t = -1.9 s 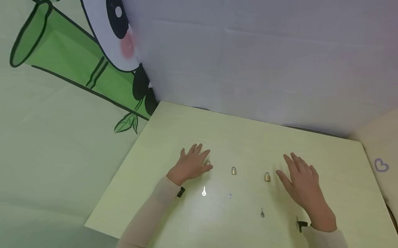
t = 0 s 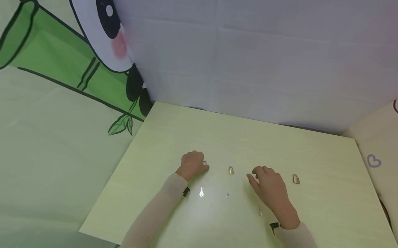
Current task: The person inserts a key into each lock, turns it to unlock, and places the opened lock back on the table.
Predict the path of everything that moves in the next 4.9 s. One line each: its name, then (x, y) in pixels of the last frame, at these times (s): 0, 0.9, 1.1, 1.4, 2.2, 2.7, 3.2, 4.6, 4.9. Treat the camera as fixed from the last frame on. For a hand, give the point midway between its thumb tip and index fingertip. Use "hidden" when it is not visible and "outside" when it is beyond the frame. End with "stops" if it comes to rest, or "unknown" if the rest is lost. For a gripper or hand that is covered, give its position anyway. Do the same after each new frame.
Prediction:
silver key: (201, 192) (201, 192) (201, 192) (202, 190) (202, 190) (202, 187) (203, 180) (204, 171) (204, 172)
right hand: (245, 175) (206, 189) (202, 193) (200, 193) (200, 194) (198, 190) (199, 181) (199, 172) (199, 170)

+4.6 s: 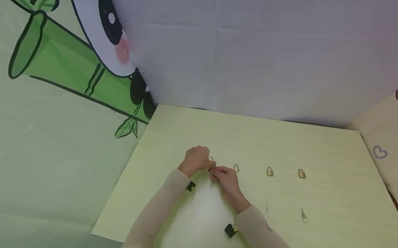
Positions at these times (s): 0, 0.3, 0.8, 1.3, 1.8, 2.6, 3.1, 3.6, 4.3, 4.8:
right hand: (205, 169) (206, 168) (204, 170) (202, 170) (202, 170) (210, 168) (215, 167) (221, 162) (212, 165) (212, 167)

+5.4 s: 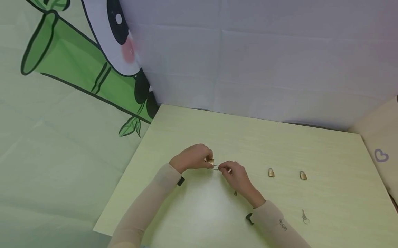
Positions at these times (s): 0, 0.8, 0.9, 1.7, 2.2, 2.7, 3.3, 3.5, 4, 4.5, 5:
left hand: (206, 165) (204, 166) (204, 166) (201, 166) (196, 161) (194, 165) (198, 164) (202, 164) (217, 163) (228, 165) (232, 166)
right hand: (214, 168) (216, 169) (218, 168) (226, 165) (227, 166) (228, 167) (235, 169) (240, 170) (249, 173) (255, 178) (258, 180)

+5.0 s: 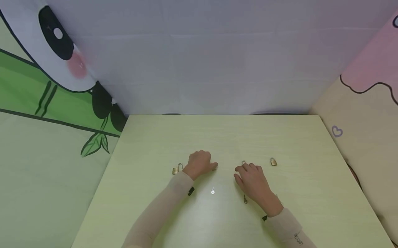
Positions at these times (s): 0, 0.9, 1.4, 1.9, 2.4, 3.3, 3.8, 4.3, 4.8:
small brass padlock: (213, 165) (214, 165) (213, 162) (206, 155) (203, 156) (203, 157) (203, 158) stops
small silver key: (213, 191) (213, 191) (213, 191) (213, 191) (212, 190) (212, 187) (208, 178) (206, 169) (206, 168)
left hand: (206, 164) (206, 166) (205, 163) (198, 158) (195, 158) (195, 159) stops
right hand: (231, 173) (229, 174) (220, 179) (213, 187) (212, 189) (208, 189) (204, 179) (202, 170) (202, 169)

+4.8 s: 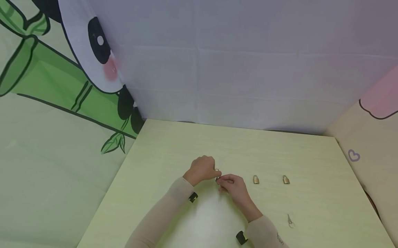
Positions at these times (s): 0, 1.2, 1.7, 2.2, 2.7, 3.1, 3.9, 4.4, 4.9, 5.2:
right hand: (213, 180) (209, 179) (209, 179) (208, 180) (216, 179) (221, 179) (217, 177) (217, 177) (216, 180) (216, 182)

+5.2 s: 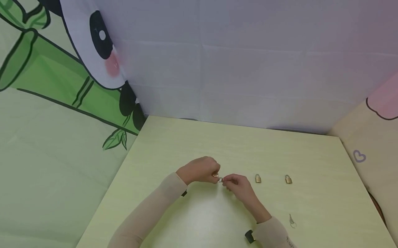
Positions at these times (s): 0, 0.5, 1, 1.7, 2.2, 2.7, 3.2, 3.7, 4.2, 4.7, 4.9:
left hand: (208, 176) (206, 174) (205, 174) (204, 178) (204, 179) (214, 176) (230, 175) (248, 178) (256, 175) stops
right hand: (217, 182) (219, 183) (220, 183) (224, 186) (227, 186) (234, 188) (243, 195) (249, 197) (257, 192) stops

